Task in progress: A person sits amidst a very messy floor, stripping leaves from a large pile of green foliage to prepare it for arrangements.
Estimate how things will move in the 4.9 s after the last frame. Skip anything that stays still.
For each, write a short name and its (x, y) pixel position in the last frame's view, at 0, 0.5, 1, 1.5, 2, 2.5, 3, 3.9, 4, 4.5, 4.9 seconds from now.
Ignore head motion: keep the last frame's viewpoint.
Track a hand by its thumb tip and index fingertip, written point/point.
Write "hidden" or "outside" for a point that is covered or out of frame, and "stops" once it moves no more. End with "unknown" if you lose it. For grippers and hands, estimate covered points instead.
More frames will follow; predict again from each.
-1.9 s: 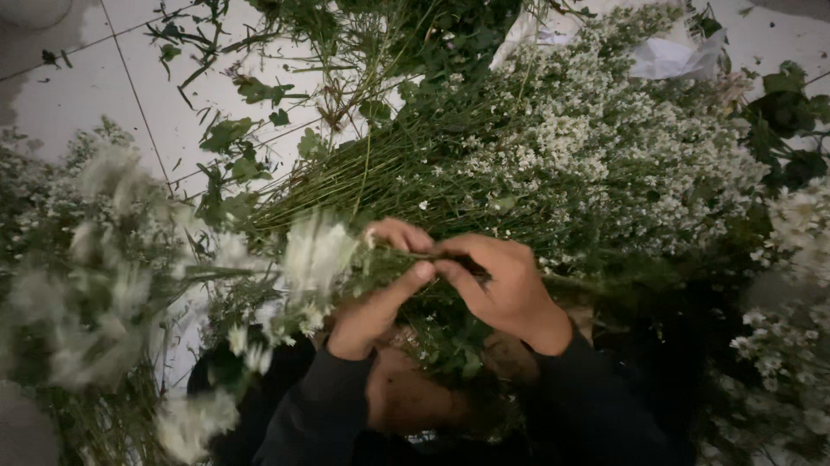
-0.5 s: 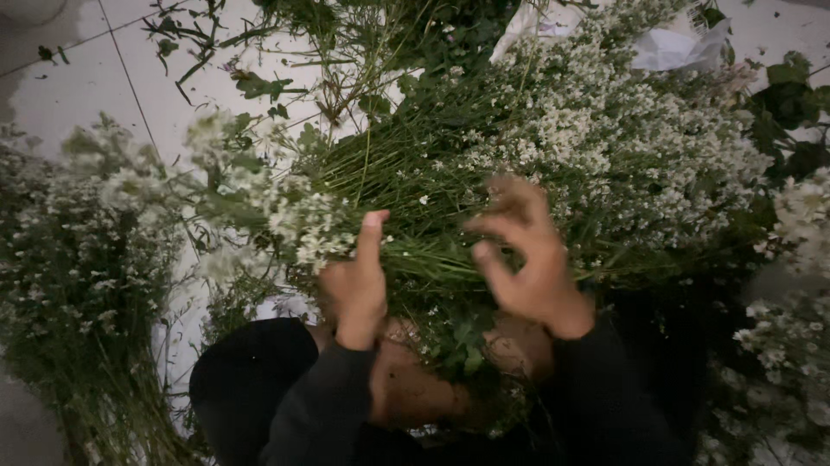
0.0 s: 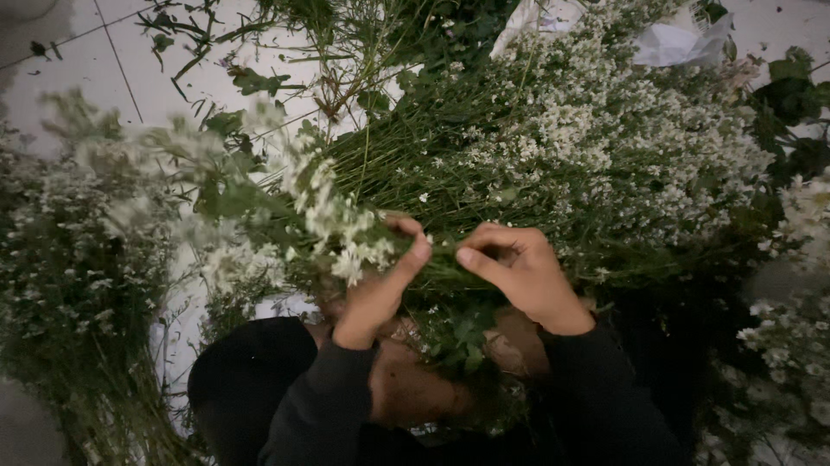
white flower stem: (324, 227) (308, 246) (299, 239) (298, 233) (303, 231) (317, 227) (308, 247) (303, 245) (312, 245) (365, 252) (415, 251)
left hand: (435, 245)/(421, 230) (436, 253)/(410, 278) (399, 217)/(394, 278) (384, 201)/(352, 238) (389, 206)/(362, 217) (432, 232)/(392, 211) (421, 293)/(420, 288) (381, 240)/(356, 285) (385, 251)/(355, 278) (431, 290)/(374, 257) (471, 357)/(484, 354)
right hand: (457, 251)/(450, 259) (453, 254)/(444, 260) (488, 229)/(488, 239) (490, 248)/(469, 224) (447, 266)/(446, 253) (432, 269)/(428, 253) (431, 304)/(422, 285) (468, 345)/(465, 337) (477, 353)/(475, 347) (532, 372)/(502, 375) (484, 404)/(478, 412)

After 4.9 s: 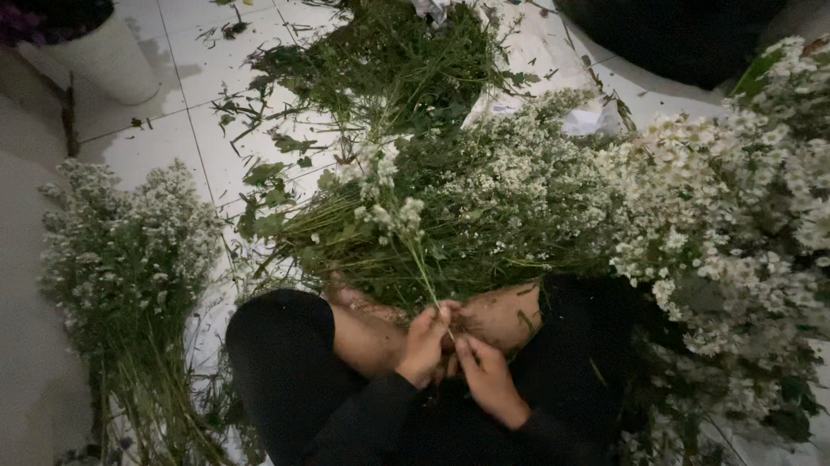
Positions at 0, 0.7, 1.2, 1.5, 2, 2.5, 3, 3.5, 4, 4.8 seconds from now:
white flower stem: (405, 230) (253, 212) (121, 294) (110, 298) hidden hidden hidden hidden hidden hidden
white flower stem: hidden hidden hidden (521, 232) (508, 223) (359, 188) (336, 177) (319, 205) (267, 196) (204, 226)
left hand: (446, 309)/(457, 313) (268, 310)/(273, 303) (186, 374)/(130, 367) (167, 376)/(149, 372) (330, 247)/(348, 239) (381, 188)/(404, 179) (374, 191)/(397, 223) (354, 189)/(363, 222) (287, 184)/(300, 210) (200, 211)/(213, 213)
right hand: (457, 342)/(454, 355) (465, 342)/(466, 353) (403, 262)/(413, 247) (422, 256)/(425, 257) (456, 262)/(462, 256) (464, 281)/(462, 268) (406, 244)/(404, 250) (423, 275)/(417, 279) (469, 321)/(459, 342) (572, 250)/(573, 258)

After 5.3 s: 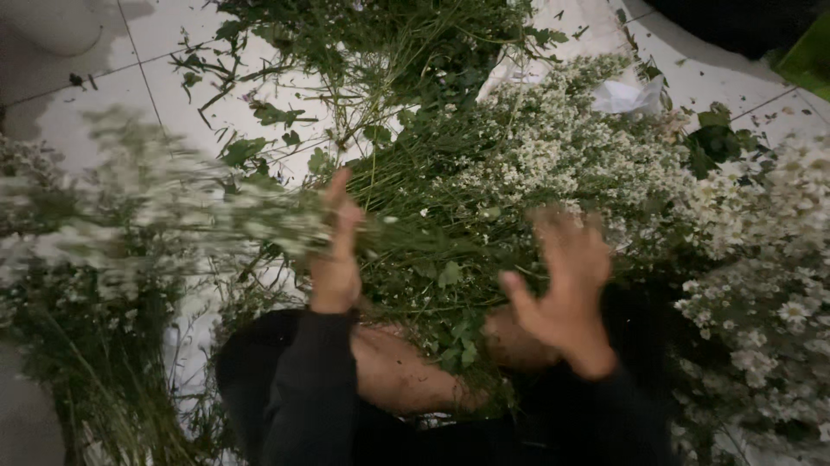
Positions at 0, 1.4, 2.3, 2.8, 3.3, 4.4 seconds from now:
white flower stem: (266, 220) (247, 230) (249, 214) (442, 147) (534, 165) (90, 304)
left hand: (338, 194)/(347, 172) (320, 198)/(291, 195) (327, 215)/(305, 190) (394, 245)/(404, 239) (499, 323)/(489, 312) (115, 423)/(112, 430)
right hand: (507, 272)/(542, 213) (496, 263)/(491, 259) (442, 284)/(423, 242) (491, 258)/(489, 236) (506, 263)/(518, 227) (450, 307)/(458, 266)

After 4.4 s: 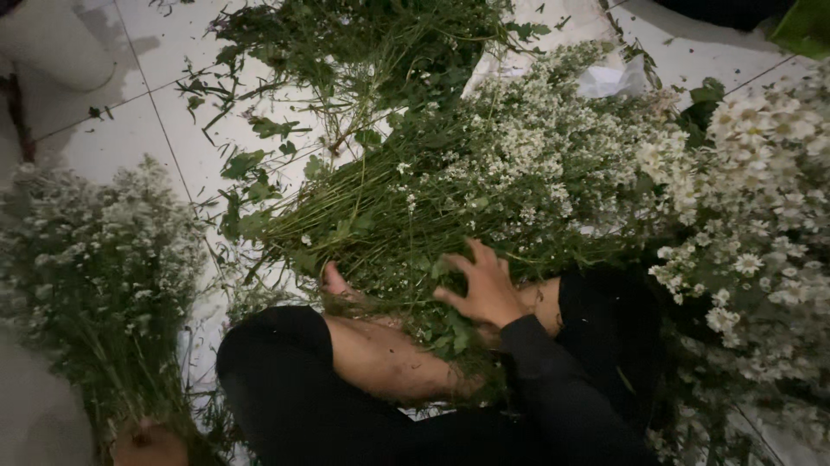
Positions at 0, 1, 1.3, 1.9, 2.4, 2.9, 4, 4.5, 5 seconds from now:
bunch of white flower stems: hidden hidden hidden (513, 208) (518, 211) (515, 174) (514, 192) (537, 198) (527, 167)
left hand: (137, 420)/(134, 426) (397, 297)/(393, 311) (437, 269)/(443, 259) (427, 248)/(416, 237) (427, 251)/(423, 228) (427, 221)/(416, 203) (439, 226)/(429, 232) (350, 191)/(356, 192) (375, 194)/(382, 194)
right hand: (438, 295)/(446, 256) (531, 279)/(546, 264) (502, 269)/(501, 237) (505, 246)/(518, 234) (501, 229)/(522, 224) (506, 220)/(507, 213) (460, 242)/(477, 273) (471, 238)/(474, 240) (532, 217)/(504, 246)

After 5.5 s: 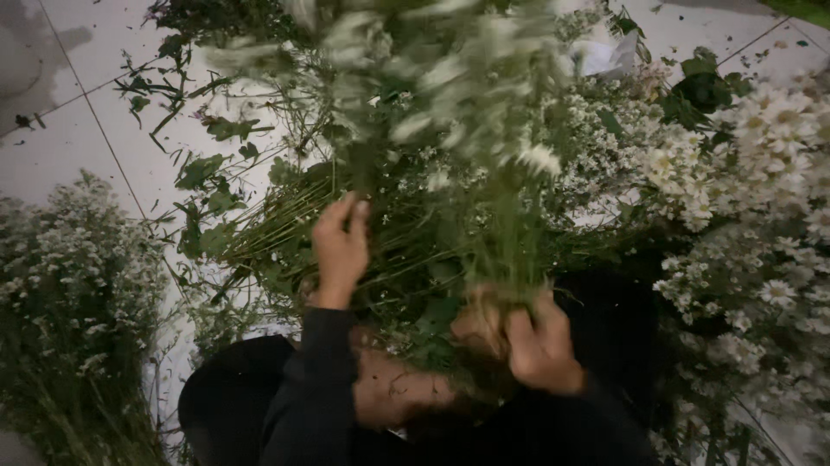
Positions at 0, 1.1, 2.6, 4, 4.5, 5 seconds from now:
bunch of white flower stems: (480, 162) (209, 247) (221, 230) (172, 249) (243, 237) (242, 239)
left hand: (359, 205)/(360, 200) (302, 249)/(333, 184) (312, 234)/(317, 210) (210, 218)/(251, 215) (275, 214)/(322, 211) (310, 217)/(350, 218)
right hand: (511, 296)/(494, 340) (347, 267)/(329, 259) (402, 249)/(395, 240) (449, 280)/(447, 279) (377, 276)/(367, 254) (396, 283)/(417, 292)

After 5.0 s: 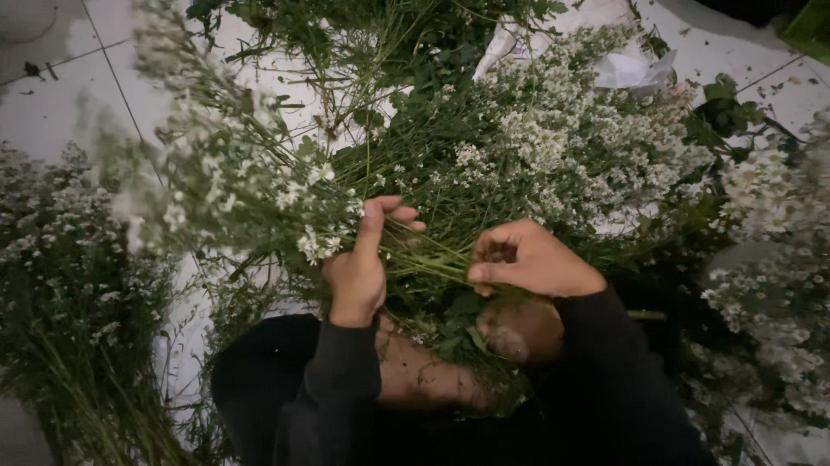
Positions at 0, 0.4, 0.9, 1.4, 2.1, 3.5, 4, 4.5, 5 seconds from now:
bunch of white flower stems: (305, 214) (310, 211) (332, 211) (337, 226) (365, 213) (328, 214) (316, 217) (321, 210) (323, 209)
left hand: (377, 197)/(407, 203) (383, 190)/(412, 195) (398, 190)/(456, 205) (382, 193)/(440, 203) (430, 214)/(466, 241) (372, 202)/(393, 197) (345, 201)/(361, 211) (339, 199)/(359, 201) (334, 200)/(359, 210)
right hand: (457, 272)/(474, 282) (477, 233)/(491, 244) (429, 251)/(435, 252) (457, 239)/(457, 238) (454, 260)/(431, 232) (469, 274)/(460, 261) (489, 289)/(487, 280) (481, 302)/(479, 297) (517, 300)/(503, 277)

